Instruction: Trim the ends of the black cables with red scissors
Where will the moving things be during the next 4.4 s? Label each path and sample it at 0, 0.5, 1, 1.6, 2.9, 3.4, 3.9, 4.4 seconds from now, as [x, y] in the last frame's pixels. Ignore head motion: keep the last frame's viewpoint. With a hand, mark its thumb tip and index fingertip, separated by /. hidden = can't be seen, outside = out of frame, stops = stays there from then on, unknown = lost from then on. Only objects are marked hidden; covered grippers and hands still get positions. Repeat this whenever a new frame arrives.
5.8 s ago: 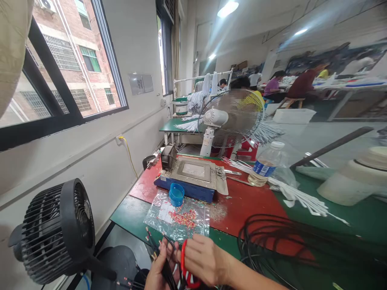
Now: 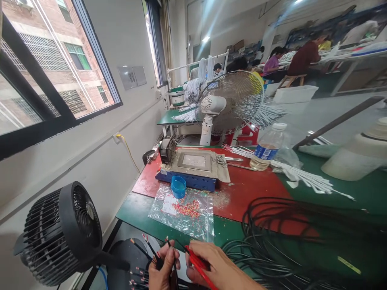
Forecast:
red-handled scissors: [196, 262] [194, 264] [196, 264] [196, 265] [204, 262] [211, 231] [197, 272] [198, 273]
right hand: [186, 269]/[196, 270] [186, 274]/[184, 284] [183, 260]/[191, 285] [183, 265]/[190, 288] [190, 253]/[198, 284] [197, 219]/[197, 238] [183, 259]/outside [185, 256]/outside

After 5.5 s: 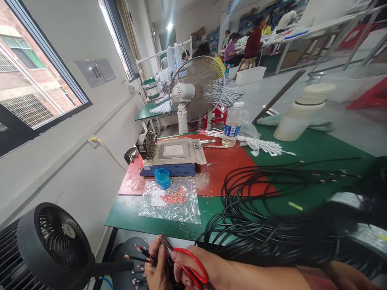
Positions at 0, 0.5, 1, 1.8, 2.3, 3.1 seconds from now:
bunch of black cables: hidden [157, 260] [156, 262] [157, 265] [159, 265] [162, 267]
right hand: [171, 249]/[178, 280] [169, 244]/[175, 274] [170, 248]/[174, 277] [174, 242]/[175, 277] [172, 257]/[183, 278] [177, 233]/[183, 269]

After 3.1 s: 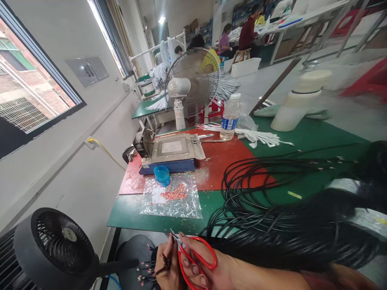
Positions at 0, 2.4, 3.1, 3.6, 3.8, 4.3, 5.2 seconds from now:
red-handled scissors: [192, 256] [174, 237] [177, 224] [176, 222] [176, 224] [177, 221] [180, 203]
bunch of black cables: [166, 264] [167, 260] [162, 259] [151, 244] [150, 235] [152, 227] [161, 230]
right hand: [179, 230]/[187, 265] [168, 250]/[167, 252] [168, 237]/[172, 239] [170, 234]/[175, 232] [170, 236]/[178, 227] [170, 229]/[181, 223] [169, 204]/[178, 213]

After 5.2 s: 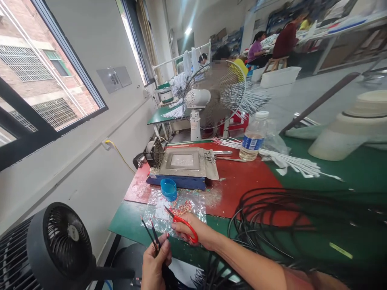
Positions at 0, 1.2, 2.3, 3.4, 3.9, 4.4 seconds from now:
red-handled scissors: [183, 225] [182, 236] [183, 238] [184, 241] [182, 236] [181, 238]
left hand: [167, 240]/[167, 235] [170, 240]/[174, 249] [170, 242]/[174, 255] [172, 246]/[174, 256] [169, 242]/[173, 244] [167, 242]/[169, 240]
right hand: [171, 223]/[179, 235] [170, 229]/[178, 248] [169, 235]/[178, 253] [173, 241]/[178, 251] [171, 231]/[177, 248] [170, 237]/[179, 250]

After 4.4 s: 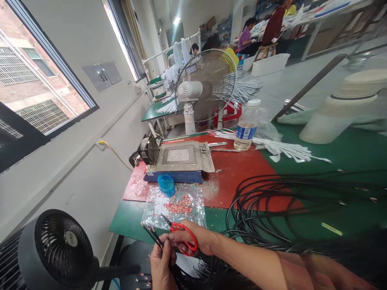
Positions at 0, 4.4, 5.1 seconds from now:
red-handled scissors: [180, 234] [183, 144] [183, 144]
left hand: [167, 239]/[169, 237] [136, 159]/[138, 154] [142, 165]/[142, 158]
right hand: [169, 234]/[179, 246] [179, 147]/[181, 147] [179, 147]/[180, 147]

